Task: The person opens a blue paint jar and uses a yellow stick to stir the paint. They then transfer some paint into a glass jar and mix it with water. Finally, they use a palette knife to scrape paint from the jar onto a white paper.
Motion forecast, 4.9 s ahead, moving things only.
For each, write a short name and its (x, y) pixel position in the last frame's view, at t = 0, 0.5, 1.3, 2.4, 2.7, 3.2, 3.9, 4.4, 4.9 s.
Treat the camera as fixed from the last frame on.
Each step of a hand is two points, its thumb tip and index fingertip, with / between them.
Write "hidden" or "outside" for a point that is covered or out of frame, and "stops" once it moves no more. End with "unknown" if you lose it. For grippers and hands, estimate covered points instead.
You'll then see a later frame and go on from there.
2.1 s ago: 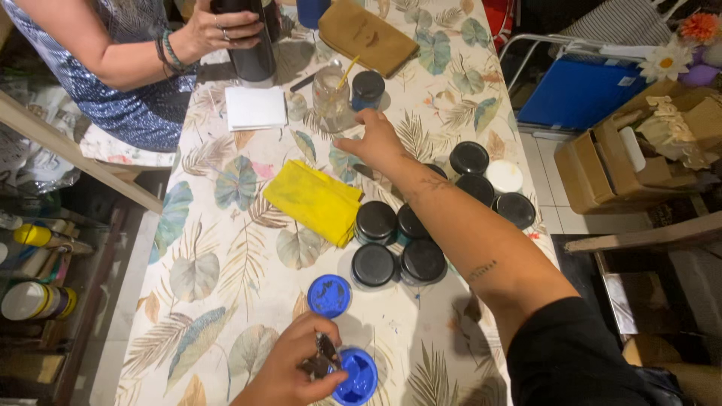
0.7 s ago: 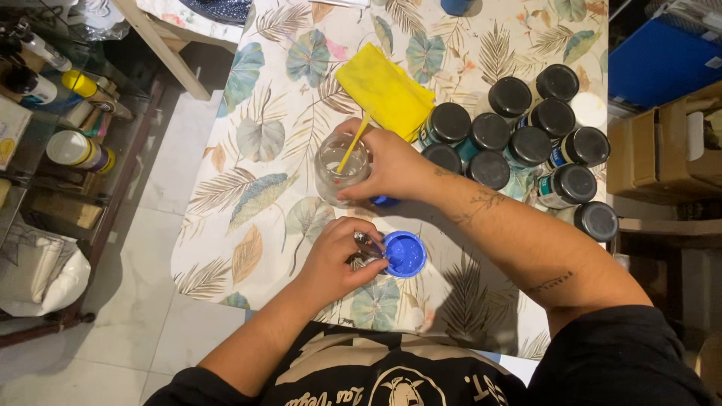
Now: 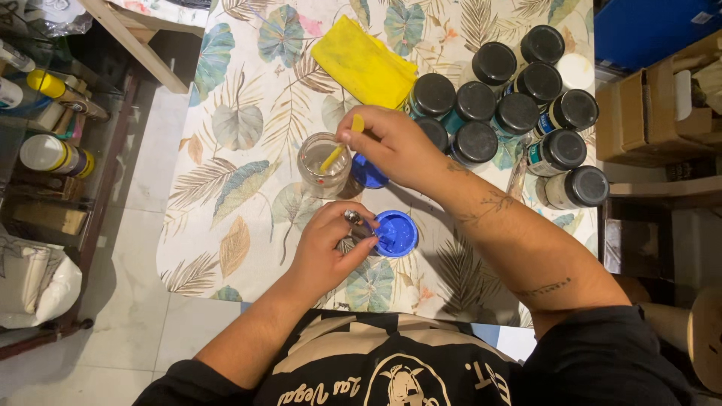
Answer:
yellow plastic stick: (343, 144) (374, 114) (424, 51) (404, 75) (423, 117) (407, 131) (499, 163) (463, 234) (455, 222)
dark-handled palette knife: (362, 223) (358, 232) (364, 235) (355, 211) (354, 207) (353, 226) (366, 210) (384, 178) (393, 178)
left hand: (378, 237)/(370, 233) (376, 243)/(374, 230) (379, 241)/(379, 229) (372, 225)/(370, 213) (373, 223)/(368, 211) (378, 233)/(371, 224) (386, 224)/(380, 217) (395, 204)/(379, 204) (398, 202)/(387, 203)
right hand: (342, 133)/(338, 135) (407, 81)/(395, 95) (452, 29)/(444, 36) (388, 94)/(392, 95) (409, 136)/(416, 140) (404, 147)/(406, 152) (488, 163)/(466, 152) (451, 240)/(451, 233) (440, 226)/(437, 223)

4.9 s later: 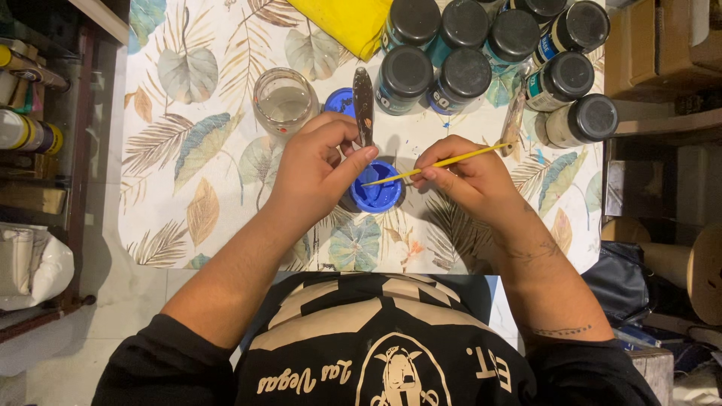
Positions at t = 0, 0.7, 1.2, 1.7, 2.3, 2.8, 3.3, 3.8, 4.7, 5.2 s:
yellow plastic stick: (438, 165) (449, 161) (450, 161) (440, 176) (448, 156) (440, 158) (436, 164) (480, 185) (468, 173) (461, 172)
dark-handled palette knife: (364, 118) (366, 116) (363, 114) (355, 110) (340, 115) (347, 106) (340, 103) stops
left hand: (372, 147)/(360, 149) (374, 144)/(359, 152) (372, 141)/(359, 149) (368, 141)/(358, 147) (350, 143)/(367, 140) (351, 139)/(371, 134) (348, 135)/(371, 132) (346, 135)/(367, 130) (347, 138)/(369, 135) (351, 138)/(371, 136)
right hand: (424, 171)/(420, 169) (437, 168)/(432, 164) (437, 169)/(433, 165) (419, 184)/(420, 186) (449, 158)/(443, 152) (428, 167)/(425, 163) (423, 174)/(421, 172) (456, 191)/(457, 190) (458, 177)/(456, 172) (449, 176)/(447, 173)

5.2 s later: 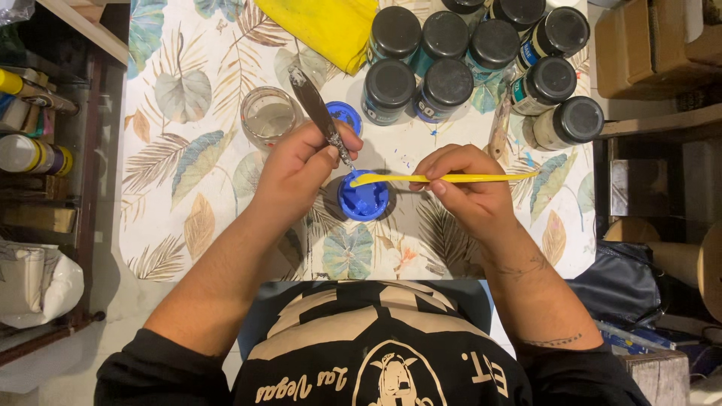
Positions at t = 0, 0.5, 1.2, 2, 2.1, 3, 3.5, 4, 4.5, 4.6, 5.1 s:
yellow plastic stick: (443, 178) (446, 189) (443, 184) (452, 165) (458, 163) (448, 183) (446, 198) (450, 192) (443, 182) (440, 182) (434, 179)
dark-handled palette knife: (320, 115) (306, 111) (300, 108) (296, 115) (292, 114) (296, 122) (304, 121) (252, 106) (179, 60) (202, 66) (251, 101)
left hand: (336, 150)/(355, 147) (324, 146)/(346, 144) (320, 140)/(338, 129) (327, 147)/(328, 134) (325, 148)/(325, 135) (330, 151)/(321, 140) (333, 151)/(329, 141) (292, 133)/(286, 118) (218, 84)/(215, 70) (233, 92)/(230, 79) (260, 110)/(257, 94)
right hand: (432, 182)/(431, 179) (428, 196)/(429, 196) (428, 189)/(428, 189) (452, 159)/(452, 159) (457, 154)/(459, 157) (456, 183)/(451, 178) (432, 202)/(428, 201) (445, 192)/(438, 193) (438, 182)/(428, 180) (436, 182)/(428, 181) (424, 179)/(417, 182)

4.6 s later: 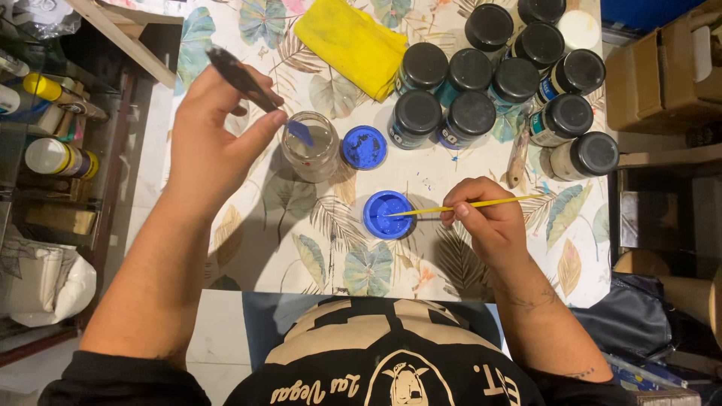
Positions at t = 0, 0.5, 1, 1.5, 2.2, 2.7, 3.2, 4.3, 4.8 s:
yellow plastic stick: (463, 205) (457, 202) (462, 217) (504, 219) (462, 233) (461, 232) (440, 247) (435, 226) (437, 243)
dark-handled palette knife: (254, 90) (290, 122) (291, 114) stops
open blue paint jar: (388, 215) (388, 215) (388, 215) (386, 220) (388, 214) (386, 217) (383, 214) (377, 241) (365, 238)
left hand: (278, 114)/(277, 102) (299, 130)/(297, 115) (301, 221)/(296, 199) (395, 250)/(382, 194) (390, 228)/(384, 186) (393, 224)/(382, 193) (398, 226)/(371, 191) (350, 261)/(384, 209) (335, 240)/(380, 209)
right hand: (458, 205)/(450, 204) (447, 202)/(440, 204) (442, 219)/(437, 218) (501, 217)/(494, 215) (444, 225)/(435, 227) (441, 224)/(435, 237) (423, 249)/(435, 257) (421, 238)/(412, 232) (418, 259)/(421, 249)

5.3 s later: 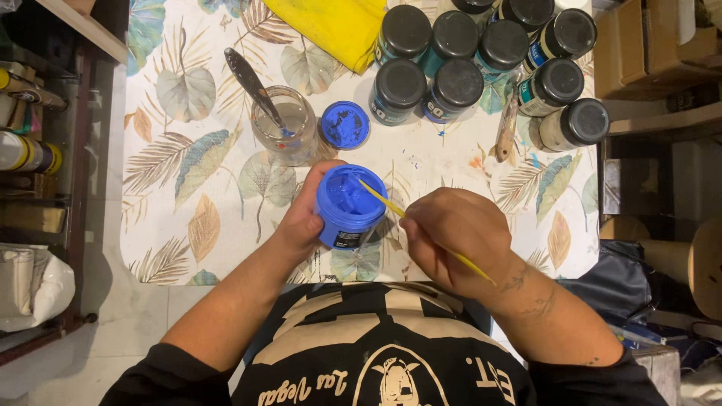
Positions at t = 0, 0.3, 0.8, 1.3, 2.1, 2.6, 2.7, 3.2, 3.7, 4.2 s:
yellow plastic stick: (426, 230) (433, 219) (433, 200) (415, 208) (407, 205) (401, 206) (401, 220) (415, 224) (403, 219) (420, 213)
open blue paint jar: (350, 205) (349, 201) (336, 208) (347, 223) (339, 226) (337, 221) (340, 221) (333, 203) (345, 193) (349, 194)
left hand: (318, 224)/(349, 170) (317, 215)/(339, 168) (289, 183)/(349, 184) (321, 180)/(366, 197) (318, 175)/(360, 199) (317, 182)/(358, 193) (320, 181)/(358, 191) (310, 167)/(339, 177) (306, 172)/(339, 170) (317, 179)/(342, 174)
right hand: (407, 226)/(404, 224) (420, 209)/(413, 209) (420, 196)/(407, 195) (394, 216)/(384, 219) (408, 206)/(388, 215) (390, 208)/(382, 229) (387, 219)/(384, 242) (395, 239)/(392, 225) (396, 230)/(389, 214) (407, 217)/(402, 212)

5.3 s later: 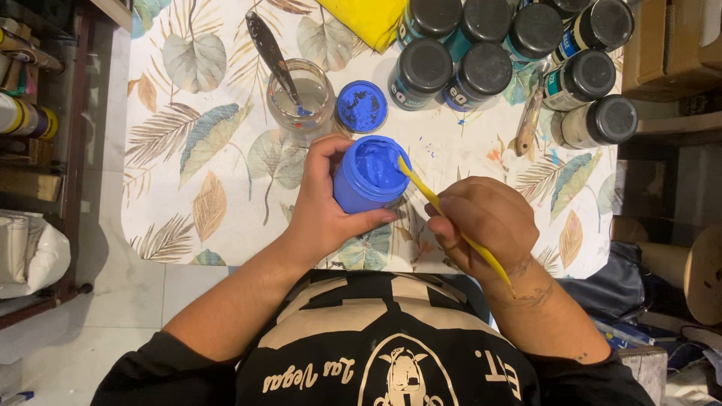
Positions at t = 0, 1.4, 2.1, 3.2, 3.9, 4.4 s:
yellow plastic stick: (456, 226) (466, 215) (492, 209) (423, 171) (419, 182) (421, 181)
open blue paint jar: (371, 175) (367, 186) (357, 176) (370, 179) stops
left hand: (393, 220)/(348, 145) (371, 227)/(365, 150) (364, 212)/(349, 143) (380, 206)/(360, 149) (378, 197)/(351, 150) (388, 204)/(357, 149)
right hand: (430, 223)/(436, 209) (464, 226)/(450, 218) (492, 217)/(474, 214) (402, 170)/(420, 177) (401, 183)/(404, 191) (400, 183)/(408, 187)

